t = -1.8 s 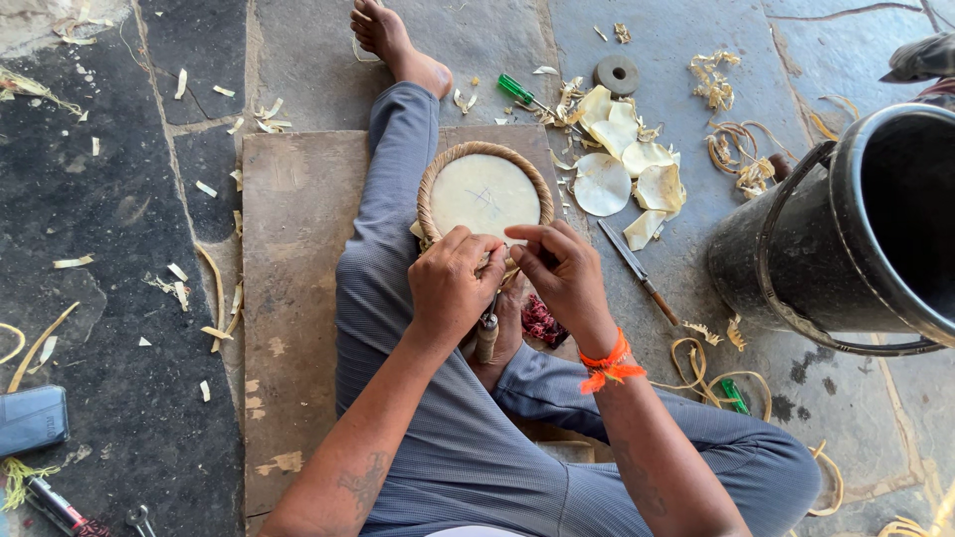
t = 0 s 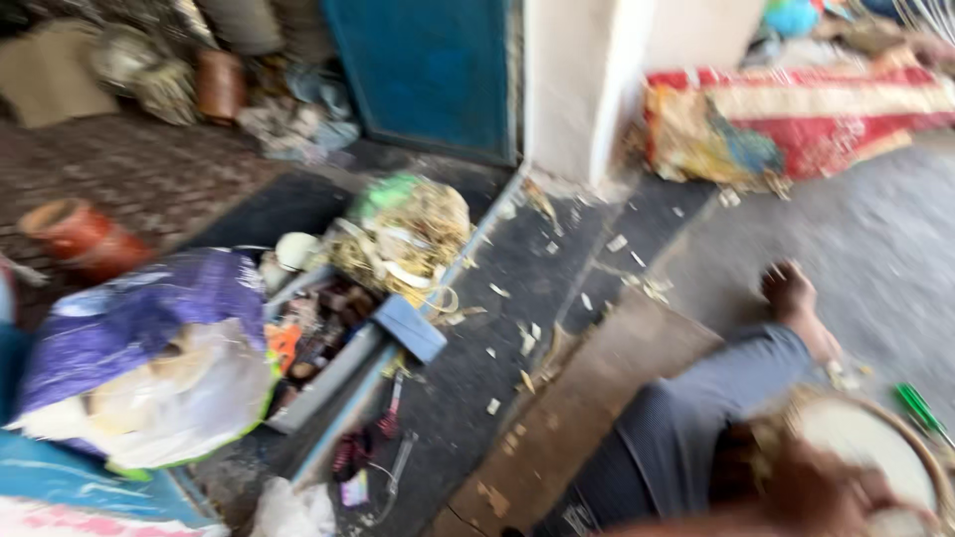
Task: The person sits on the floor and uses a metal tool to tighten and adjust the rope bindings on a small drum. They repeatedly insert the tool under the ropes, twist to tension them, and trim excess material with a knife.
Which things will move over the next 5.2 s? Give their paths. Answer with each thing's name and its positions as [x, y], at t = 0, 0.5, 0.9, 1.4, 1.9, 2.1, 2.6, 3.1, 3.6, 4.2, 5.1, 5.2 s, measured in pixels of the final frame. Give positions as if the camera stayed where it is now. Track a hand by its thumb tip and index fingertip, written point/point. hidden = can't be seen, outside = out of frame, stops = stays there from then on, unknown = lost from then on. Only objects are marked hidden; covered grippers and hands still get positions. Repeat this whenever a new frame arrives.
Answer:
small red drum with braided rim: [851, 462] [778, 361] [784, 378] [739, 414] [742, 414] [742, 420] [742, 430] [745, 417] stops
red and black patterned rag: hidden hidden hidden outside [722, 518] [715, 523] outside outside outside [691, 504] outside outside
thin rawhide lacing strip: hidden hidden hidden [746, 499] [709, 474] [702, 480] [706, 490] [713, 495] [727, 485] [722, 459] [705, 478] [686, 479]
left hand: [833, 228]/[804, 220] [822, 391]/[808, 380] [778, 441]/[794, 431] [715, 483]/[753, 458] [720, 478]/[722, 434] [708, 480]/[719, 447] [709, 489]/[709, 454] [722, 477]/[714, 431] [706, 499]/[694, 480] [731, 437]/[732, 433] [681, 474]/[671, 467] [673, 480]/[668, 476]

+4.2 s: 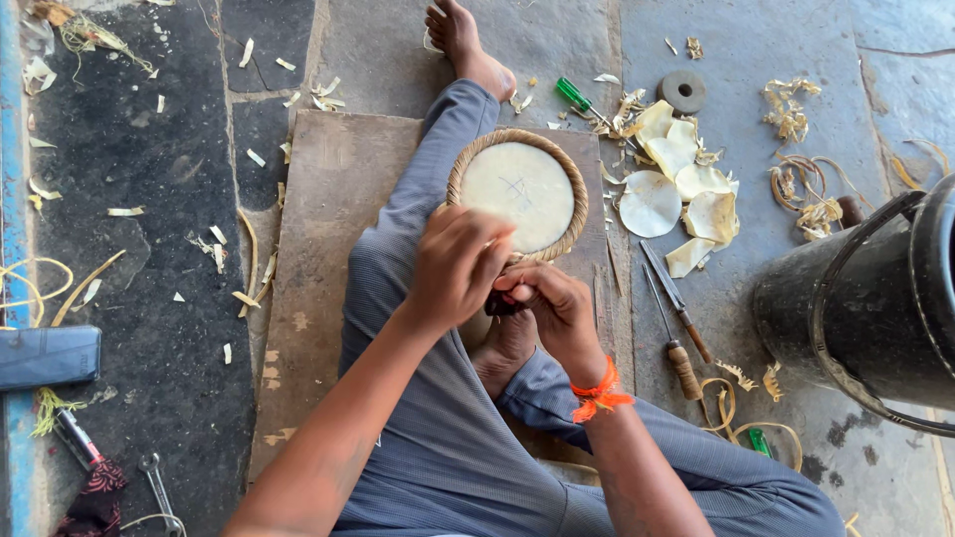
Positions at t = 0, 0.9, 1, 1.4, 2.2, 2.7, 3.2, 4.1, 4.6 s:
small red drum with braided rim: [516, 201] [514, 200] [514, 200] [520, 202] [514, 200] [514, 200] [537, 210] [509, 181] [514, 191]
awl with wooden handle: [673, 345] [673, 345] [673, 345] [673, 345] [673, 345] [673, 345] [673, 345] [673, 345] [642, 378]
red and black patterned rag: [506, 301] [575, 356] [540, 344] [502, 338] [625, 334] [493, 312] [517, 307] [540, 348] [552, 370]
thin rawhide lacing strip: [510, 265] [506, 280] [491, 290] [515, 274] [505, 271] [496, 286] [531, 283] [509, 274] [487, 177]
left hand: [509, 248]/[509, 240] [486, 289]/[476, 287] [481, 299]/[476, 297] [505, 235]/[499, 244] [484, 261]/[470, 264] [488, 261]/[482, 269] [531, 219]/[528, 229] [506, 257]/[495, 246] [472, 166]/[459, 164]
right hand: [514, 288]/[510, 282] [577, 328]/[563, 317] [537, 318]/[527, 303] [500, 298]/[493, 308] [633, 336]/[627, 309] [492, 288]/[479, 275] [520, 299]/[502, 315] [570, 348]/[565, 321] [639, 391]/[663, 383]

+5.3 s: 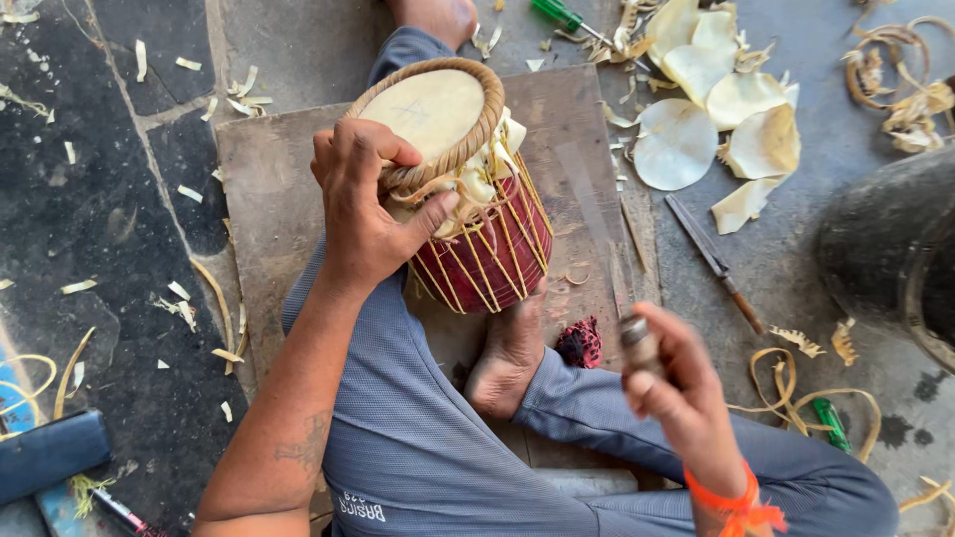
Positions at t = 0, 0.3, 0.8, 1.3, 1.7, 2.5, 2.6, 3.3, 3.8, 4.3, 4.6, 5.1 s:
small red drum with braided rim: [455, 186] [468, 179] [465, 177] [462, 178] [463, 177] [457, 180] [458, 186] [457, 188] [454, 188] [444, 230] [448, 254] [473, 241]
awl with wooden handle: [639, 340] [569, 313] [564, 296] [562, 297] [564, 293] [534, 285] [522, 308] [508, 312] [486, 272] [498, 324] [500, 315] [526, 296]
thin rawhide lacing strip: [433, 191] [431, 194] [423, 175] [434, 174] [429, 173] [413, 167] [413, 167] [409, 168] [453, 234] [477, 277] [478, 280] [507, 297]
left hand: [460, 197]/[409, 158] [451, 193]/[410, 155] [429, 171]/[408, 158] [434, 166]/[408, 158] [432, 184]/[409, 154] [422, 173]/[398, 148] [420, 173]/[396, 149] [414, 177]/[388, 155] [462, 229]/[438, 201] [480, 266]/[461, 255] [475, 257]/[459, 249] [512, 274]/[503, 263]
right hand: [639, 374]/[640, 316] [582, 371]/[581, 314] [567, 357]/[571, 301] [569, 355]/[575, 306] [570, 347]/[577, 296] [543, 335]/[551, 287] [534, 340]/[531, 292] [523, 343]/[519, 297] [518, 305]/[495, 266] [510, 333]/[504, 289] [495, 311]/[506, 292] [511, 290]/[520, 281]

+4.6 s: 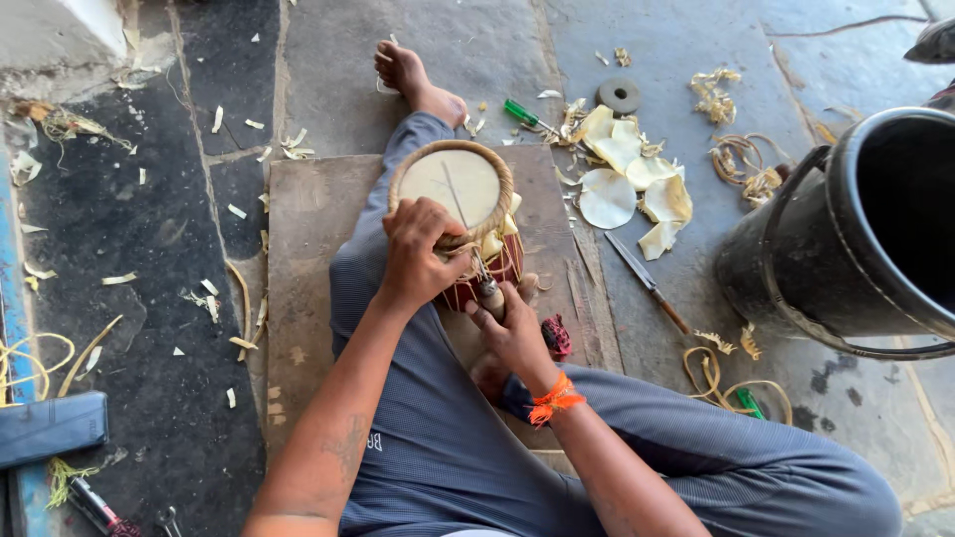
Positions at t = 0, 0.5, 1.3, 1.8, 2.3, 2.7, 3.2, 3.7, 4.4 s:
small red drum with braided rim: [458, 213] [474, 207] [467, 188] stops
awl with wooden handle: [485, 280] [500, 294] [505, 294] [491, 297] [498, 292] stops
thin rawhide lacing strip: [469, 261] [484, 285] [505, 256] [461, 212] [486, 213] [484, 227] [475, 194] stops
left hand: [466, 247]/[457, 234] [491, 264]/[486, 248] [517, 257]/[500, 251] [503, 217]/[503, 201] [491, 206]/[482, 207] [498, 203]/[489, 206] [499, 200]/[491, 202] [500, 201]/[492, 201] [489, 226]/[474, 212]
right hand: [474, 312]/[482, 300] [482, 312]/[490, 308] [562, 254]/[556, 240] [518, 213]/[535, 192] [533, 205]/[546, 178] [520, 206]/[525, 177] [516, 199]/[511, 185] [517, 200]/[510, 187] [529, 186]/[523, 186]

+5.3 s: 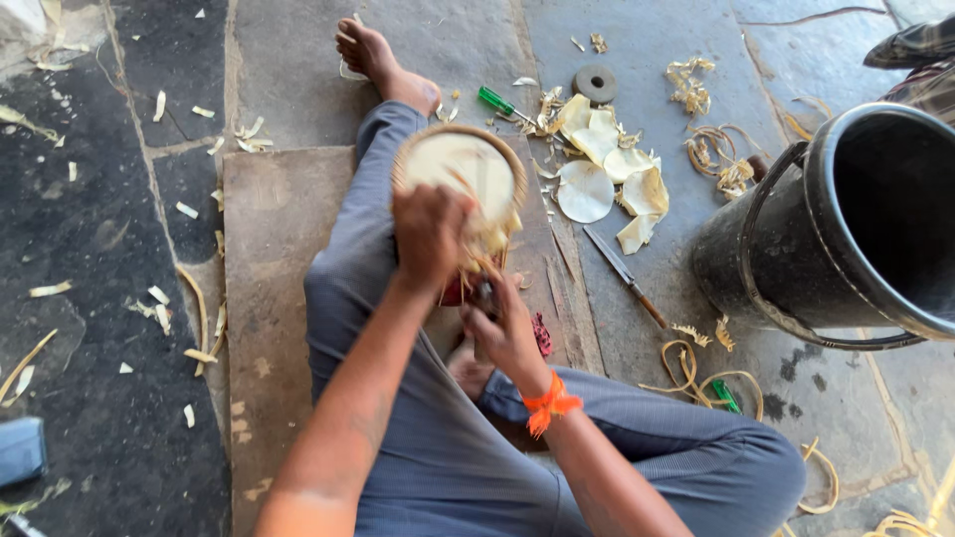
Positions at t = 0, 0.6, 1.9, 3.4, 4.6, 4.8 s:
small red drum with braided rim: [461, 201] [459, 222] [471, 228] [463, 222] stops
awl with wooden handle: [483, 295] [488, 351] hidden [577, 347] stops
red and black patterned rag: [540, 337] [540, 337] [534, 315] [539, 330] [485, 293] [484, 287]
thin rawhide lacing strip: [475, 261] [475, 261] [475, 261] [506, 299] [485, 278] [493, 276]
left hand: [479, 208]/[468, 210] [423, 149]/[421, 165] [459, 297]/[450, 247] [480, 305]/[472, 272] [462, 290]/[460, 289] [469, 242]/[477, 244]
right hand: [468, 303]/[474, 274] [473, 378]/[480, 343] [538, 289]/[529, 295] [546, 313]/[542, 317] [501, 288]/[485, 295] [501, 285]/[488, 302]

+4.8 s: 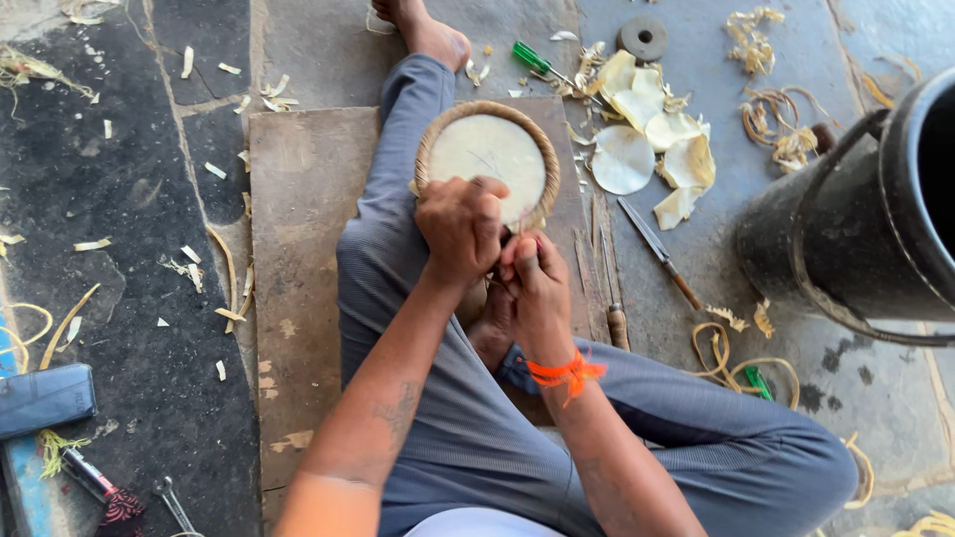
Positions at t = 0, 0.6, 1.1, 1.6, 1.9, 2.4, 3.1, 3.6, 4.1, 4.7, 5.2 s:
small red drum with braided rim: [486, 175] [481, 148] [489, 146] [500, 188] [495, 193] [486, 188] [490, 189] [475, 194] [475, 194] [496, 186] [478, 186]
red and black patterned rag: [507, 246] [652, 291] [532, 218] [545, 262] [586, 277] [535, 258] [508, 281] [595, 263] [472, 305] hidden hidden
thin rawhide lacing strip: [518, 234] [514, 211] [520, 201] [508, 248] [520, 273] [495, 266] [491, 267] [496, 267] [465, 267] [507, 261] [500, 266]
left hand: [493, 197]/[503, 199] [505, 170]/[484, 168] [513, 161]/[490, 165] [496, 221]/[485, 218] [514, 280]/[502, 268] [489, 277]/[474, 271] [475, 195]/[495, 201] [463, 271]/[454, 273] [434, 254]/[444, 277] [487, 185]/[489, 204] [478, 256]/[458, 273]
right hand: [525, 244]/[511, 261] [632, 292]/[630, 289] [510, 212]/[524, 204] [528, 269]/[529, 235] [581, 271]/[573, 246] [525, 264]/[522, 234] [505, 266]/[496, 272] [594, 272]/[586, 253] [468, 279]/[459, 279] [500, 286]/[493, 323] [579, 281]/[573, 293]

